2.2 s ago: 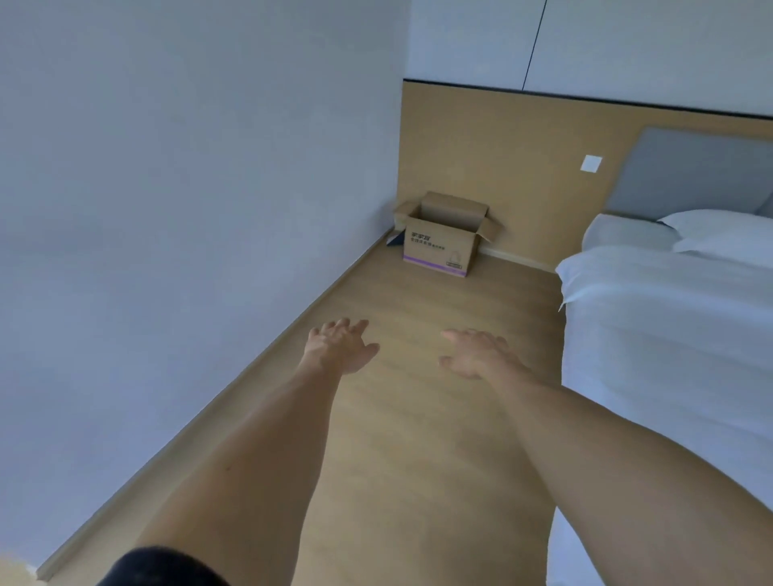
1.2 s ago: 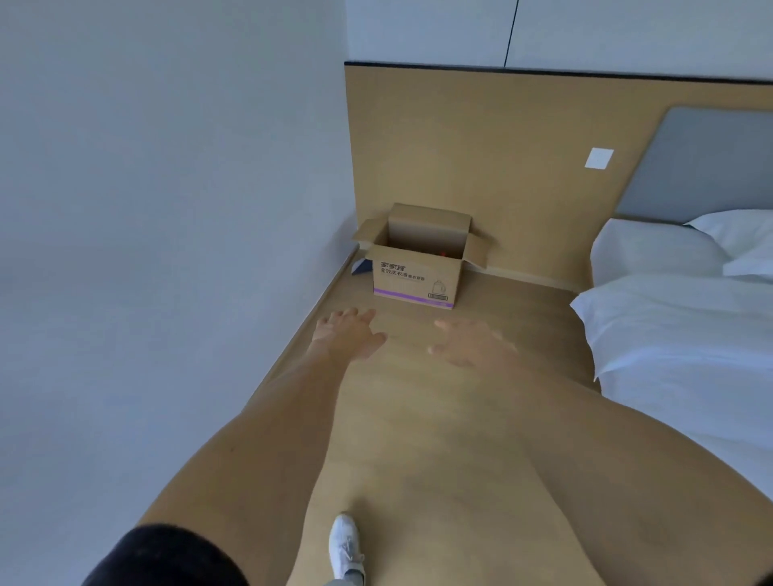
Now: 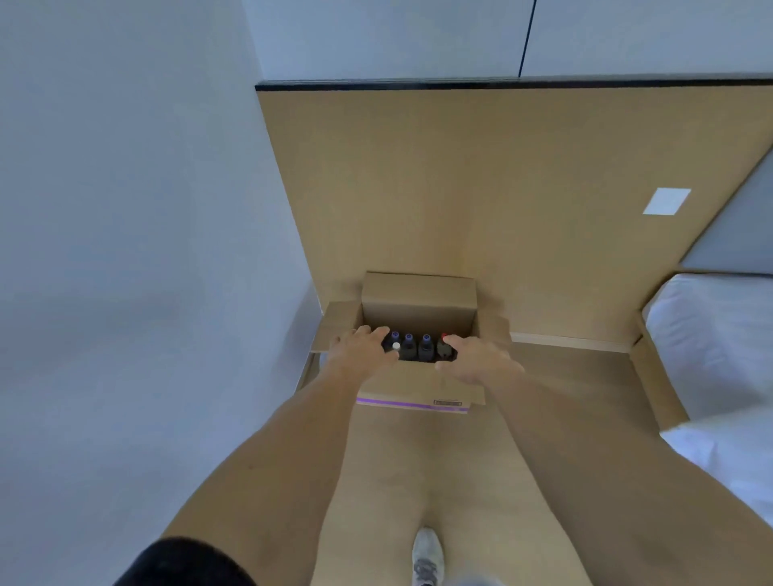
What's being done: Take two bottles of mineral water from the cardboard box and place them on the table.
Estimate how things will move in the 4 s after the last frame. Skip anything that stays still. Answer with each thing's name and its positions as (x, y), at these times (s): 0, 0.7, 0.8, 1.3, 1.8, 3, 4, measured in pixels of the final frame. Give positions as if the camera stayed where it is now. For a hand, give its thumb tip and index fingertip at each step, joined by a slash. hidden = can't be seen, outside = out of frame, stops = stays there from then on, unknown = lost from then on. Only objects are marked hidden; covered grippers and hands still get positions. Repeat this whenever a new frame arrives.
left hand: (392, 351)/(384, 333) (410, 275)/(405, 265) (409, 271)/(405, 262) (415, 291)/(413, 285) (405, 320)/(402, 314) (385, 344)/(383, 335) (404, 361)/(406, 348)
right hand: (436, 362)/(447, 339) (438, 285)/(448, 278) (432, 280)/(442, 275) (444, 302)/(453, 297) (444, 331)/(450, 325) (441, 345)/(447, 338) (429, 359)/(429, 351)

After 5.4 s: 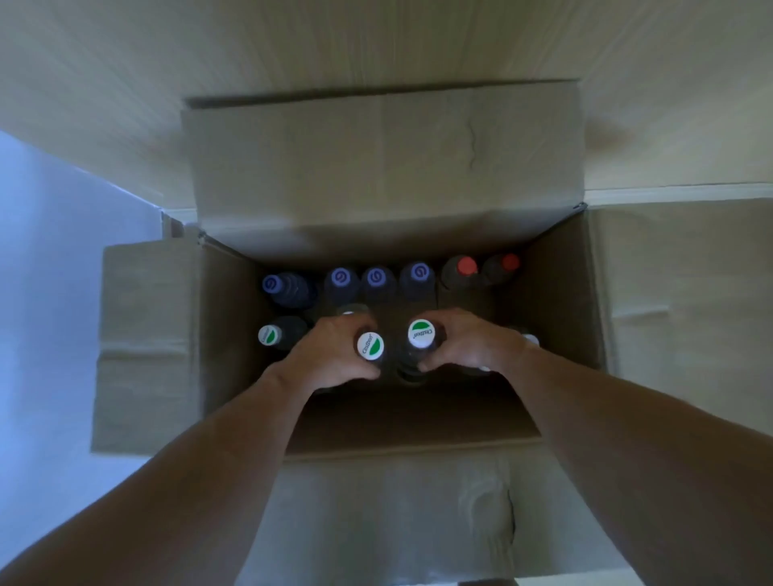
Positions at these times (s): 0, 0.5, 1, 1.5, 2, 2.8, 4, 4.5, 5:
green-label water bottle: (368, 348) (360, 286) (302, 214) hidden hidden hidden hidden hidden hidden
green-label water bottle: (419, 342) (439, 294) (453, 248) hidden hidden hidden hidden hidden hidden
left hand: (379, 376)/(380, 336) (379, 232)/(372, 222) outside/(361, 114) unknown
right hand: (421, 373)/(410, 335) (439, 254)/(431, 240) (452, 45)/(428, 143) unknown

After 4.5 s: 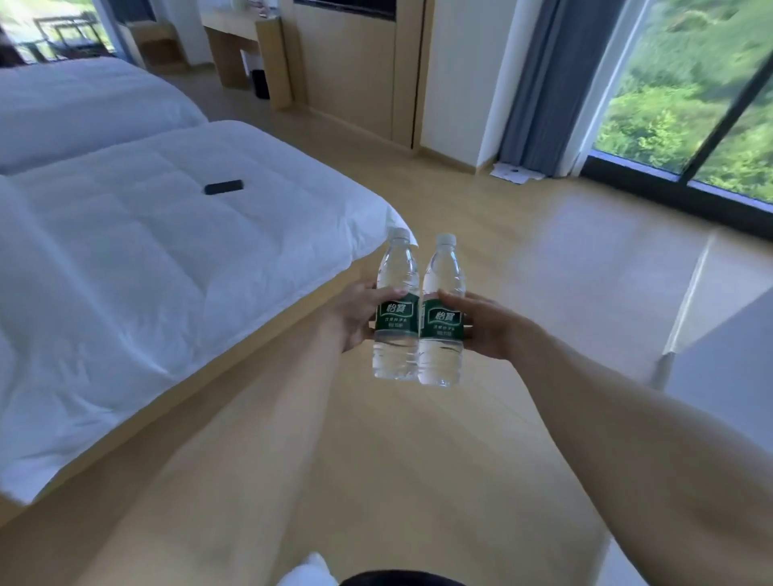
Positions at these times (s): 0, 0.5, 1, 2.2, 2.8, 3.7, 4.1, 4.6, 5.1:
green-label water bottle: (396, 311) (474, 243) (472, 177) (502, 101) (475, 76) (423, 57) (392, 53) (359, 39) (338, 20)
green-label water bottle: (442, 317) (511, 251) (501, 189) (521, 106) (490, 78) (438, 59) (406, 55) (372, 43) (346, 24)
left hand: (408, 293)/(406, 293) (486, 228)/(482, 233) (481, 163)/(482, 168) (511, 87)/(504, 93) (480, 64)/(477, 69) (428, 46)/(420, 51) (395, 43)/(388, 48) (363, 29)/(356, 36) (342, 11)/(333, 15)
right hand: (436, 297)/(432, 303) (506, 233)/(504, 240) (500, 175)/(499, 181) (519, 87)/(519, 100) (488, 64)/(488, 73) (434, 49)/(433, 56) (403, 45)/(402, 53) (368, 33)/(367, 40) (344, 17)/(340, 19)

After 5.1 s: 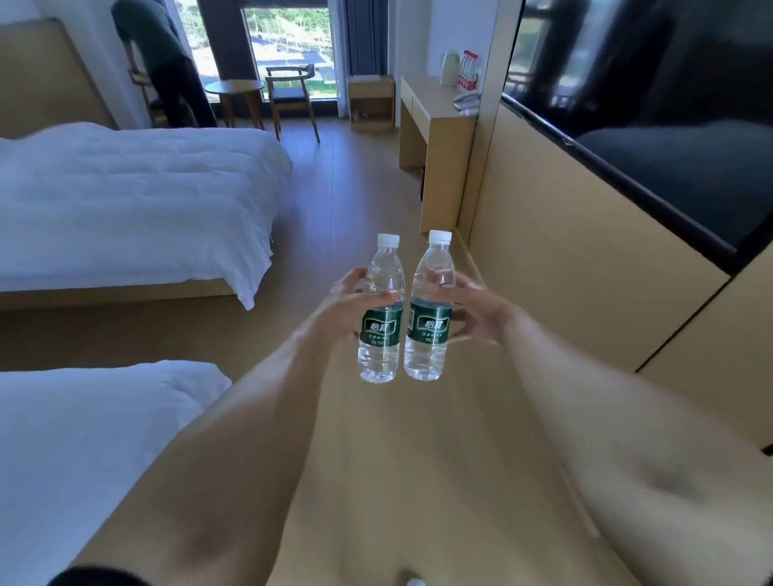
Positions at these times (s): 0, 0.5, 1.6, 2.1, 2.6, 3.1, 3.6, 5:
green-label water bottle: (382, 315) (376, 231) (339, 158) (337, 131) (333, 107) (343, 98) (362, 85) (438, 73)
green-label water bottle: (429, 312) (409, 230) (358, 160) (353, 133) (346, 109) (354, 99) (372, 86) (440, 76)
left hand: (403, 295)/(386, 278) (391, 214)/(378, 206) (347, 146)/(342, 146) (343, 119)/(339, 122) (338, 97)/(336, 99) (348, 88)/(346, 91) (367, 77)/(367, 80) (442, 68)/(447, 68)
right hand: (424, 297)/(425, 281) (402, 219)/(405, 211) (355, 148)/(358, 152) (350, 122)/(353, 127) (344, 99)/(348, 104) (352, 90)/(356, 95) (371, 77)/(374, 83) (440, 71)/(447, 72)

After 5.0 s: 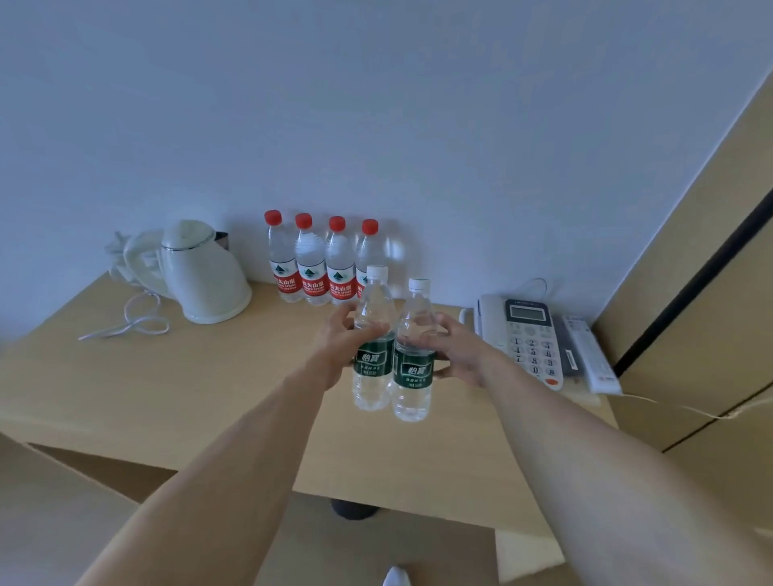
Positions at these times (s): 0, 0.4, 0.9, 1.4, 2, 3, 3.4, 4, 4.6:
green-label water bottle: (373, 344) (376, 299) (382, 289) (378, 284) (390, 262) (392, 252) stops
green-label water bottle: (414, 355) (415, 309) (423, 301) (421, 298) (417, 297) (431, 267) (426, 266) stops
left hand: (390, 328)/(371, 309) (387, 306)/(374, 277) (393, 302)/(384, 272) (391, 274)/(391, 247) (403, 243)/(402, 226) (394, 248)/(405, 220) (393, 249)/(407, 219) (390, 252)/(405, 219) (394, 237)/(406, 219)
right hand: (405, 342)/(412, 324) (410, 314)/(415, 284) (419, 309)/(429, 282) (415, 295)/(427, 270) (416, 286)/(427, 268) (431, 260)/(440, 226) (428, 259)/(433, 226) (449, 265)/(439, 220) (446, 248)/(444, 213)

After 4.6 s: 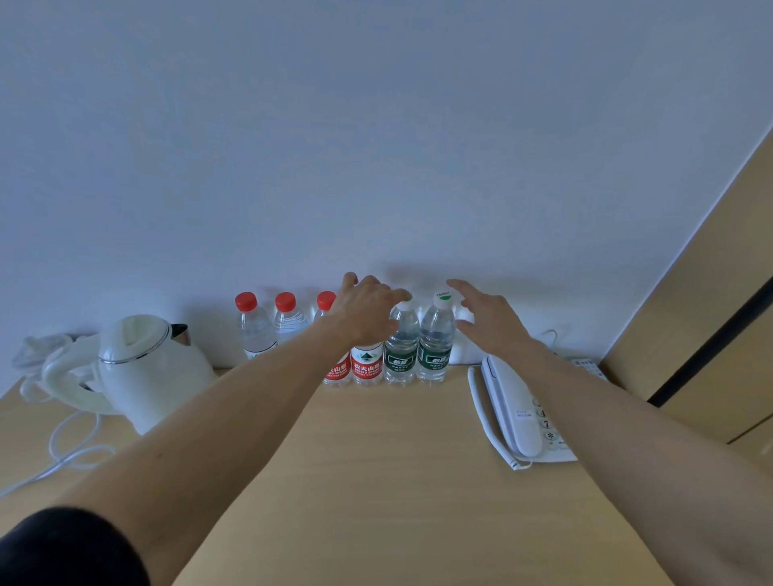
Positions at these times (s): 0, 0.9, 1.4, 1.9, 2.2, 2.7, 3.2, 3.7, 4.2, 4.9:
left hand: (399, 315)/(407, 290) (404, 296)/(396, 286) (409, 274)/(396, 263) (510, 290)/(495, 268) (657, 363)/(640, 328) outside unknown
right hand: (457, 320)/(449, 279) (448, 310)/(445, 295) (457, 287)/(462, 271) (556, 323)/(569, 302) (712, 413)/(729, 388) unknown

